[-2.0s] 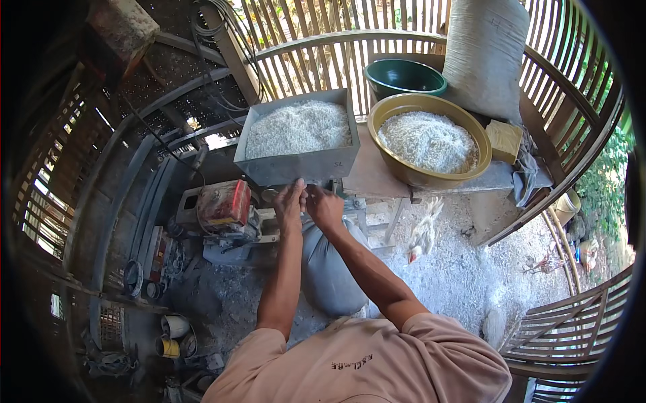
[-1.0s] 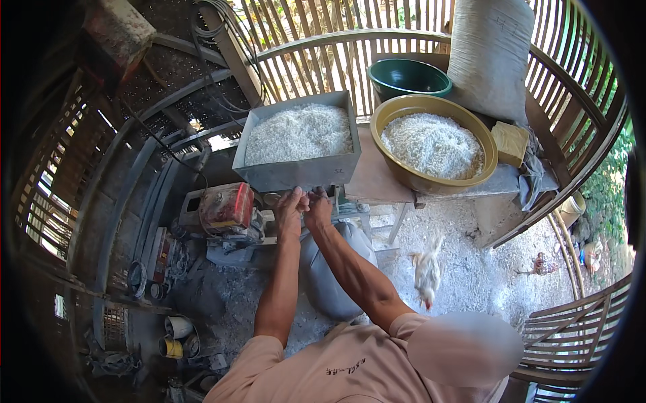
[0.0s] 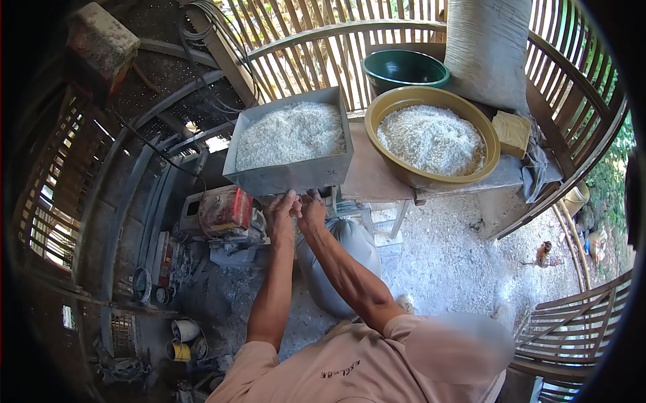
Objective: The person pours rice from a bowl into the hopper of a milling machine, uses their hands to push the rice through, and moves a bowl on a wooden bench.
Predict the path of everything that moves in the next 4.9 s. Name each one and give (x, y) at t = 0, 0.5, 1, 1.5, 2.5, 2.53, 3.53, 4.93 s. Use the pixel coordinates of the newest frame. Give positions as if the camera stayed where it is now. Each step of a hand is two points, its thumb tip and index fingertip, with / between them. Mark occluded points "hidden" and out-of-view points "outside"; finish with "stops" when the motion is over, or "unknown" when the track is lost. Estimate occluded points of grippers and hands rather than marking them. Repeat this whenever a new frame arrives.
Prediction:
left hand: (290, 193)/(294, 197) (290, 192)/(294, 194) (291, 192)/(293, 195) (295, 190)/(297, 194) (296, 188)/(299, 192) (297, 188)/(300, 192) (322, 228)/(294, 222) (302, 338)/(292, 337)
right hand: (299, 198)/(303, 189) (302, 196)/(305, 190) (309, 203)/(309, 196) (304, 203)/(307, 196) (307, 193)/(307, 201) (307, 192)/(306, 200) (437, 126)/(450, 130) (261, 260)/(264, 264)

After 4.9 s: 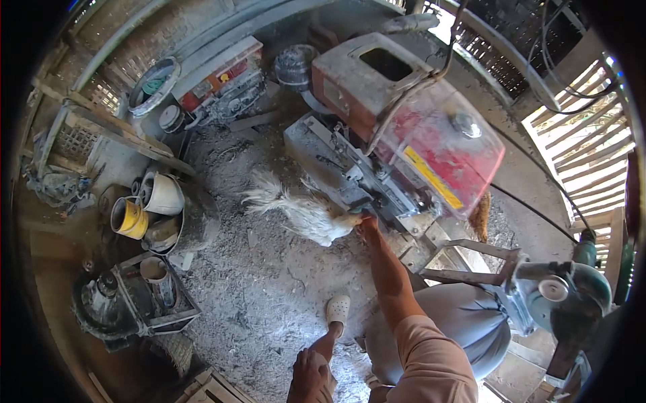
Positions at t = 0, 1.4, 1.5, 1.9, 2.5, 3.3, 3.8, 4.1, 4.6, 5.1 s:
left hand: (324, 367)/(312, 352) (429, 386)/(424, 380) (492, 386)/(496, 373) (556, 346)/(563, 310) (562, 337)/(563, 315) (544, 321)/(527, 307) unknown

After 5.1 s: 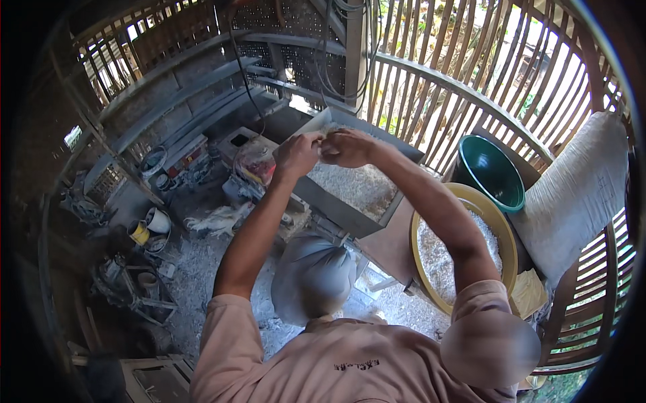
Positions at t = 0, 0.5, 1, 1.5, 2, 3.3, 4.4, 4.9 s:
white rice grains: (348, 179) (353, 175) (354, 167) (348, 173) (351, 174) (339, 155) stops
left hand: (316, 143)/(318, 138) (332, 159)/(332, 154) (325, 137)/(326, 135) (314, 146)/(312, 143) (330, 158)/(327, 153) (358, 169)/(369, 157) (364, 171)/(366, 160) (357, 172)/(362, 160)
right hand: (325, 159)/(325, 153) (366, 165)/(360, 159) (364, 133)/(370, 137) (333, 140)/(340, 140) (368, 167)/(358, 166) (368, 173)/(374, 172) (367, 176)/(362, 168) (367, 174)/(364, 168)

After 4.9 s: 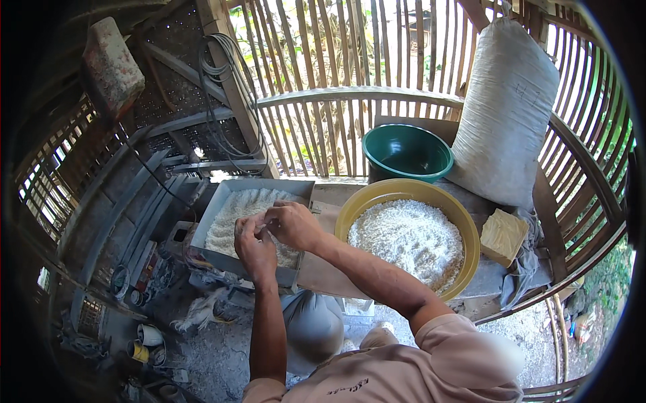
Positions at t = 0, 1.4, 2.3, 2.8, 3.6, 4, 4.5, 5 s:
white rice grains: (247, 217) (257, 222) (265, 229) (281, 225) (258, 228) (264, 227) (266, 228) (262, 236)
left hand: (263, 229)/(262, 216) (246, 225)/(249, 217) (238, 229)/(237, 225) (238, 233)/(239, 232) (263, 233)/(258, 232) (247, 237)/(242, 238) (232, 225)/(231, 225) (233, 218)/(235, 214)
right hand: (273, 226)/(269, 221) (282, 233)/(269, 230) (225, 203)/(229, 199) (224, 236)/(217, 233) (287, 232)/(275, 238) (292, 217)/(291, 220) (274, 203)/(277, 203) (245, 207)/(250, 205)

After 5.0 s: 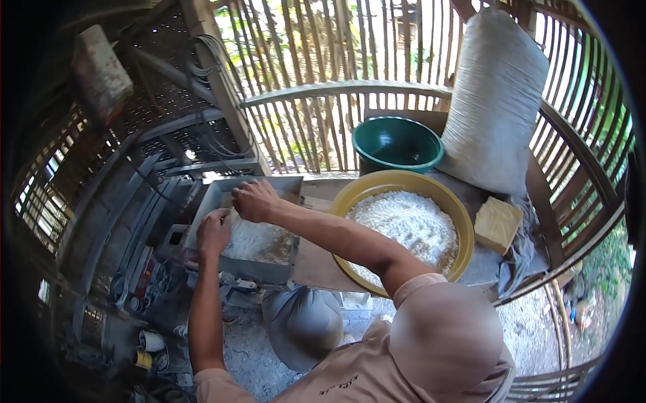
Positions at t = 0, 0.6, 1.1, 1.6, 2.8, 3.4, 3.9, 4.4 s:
left hand: (225, 218)/(226, 214) (222, 220)/(223, 215) (225, 218)/(224, 213) (229, 217)/(227, 214) (219, 225)/(223, 215) (227, 220)/(225, 213) (223, 213)/(221, 209) (244, 283)/(218, 281)
right hand: (235, 206)/(240, 204) (284, 192)/(280, 187) (390, 206)/(390, 199) (375, 268)/(364, 254) (452, 228)/(455, 213) (438, 230)/(439, 223) (431, 233)/(434, 224) (431, 231)/(434, 222)

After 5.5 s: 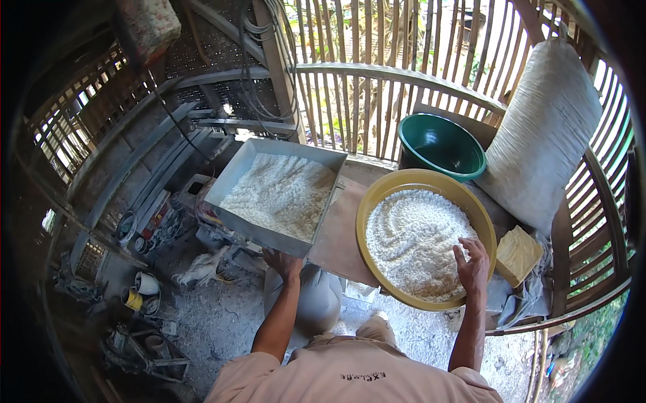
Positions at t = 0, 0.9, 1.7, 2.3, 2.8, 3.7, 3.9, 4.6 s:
left hand: (297, 245)/(281, 238) (300, 245)/(280, 238) (302, 243)/(273, 233) (299, 237)/(265, 229) (287, 229)/(265, 229) (273, 219)/(271, 220) (276, 219)/(275, 219) (276, 226)/(270, 229)
right hand: (456, 250)/(461, 242) (431, 256)/(446, 234) (421, 246)/(436, 228) (423, 242)/(436, 235) (437, 226)/(441, 229) (443, 217)/(438, 223) (439, 220)/(438, 223) (410, 246)/(420, 232)

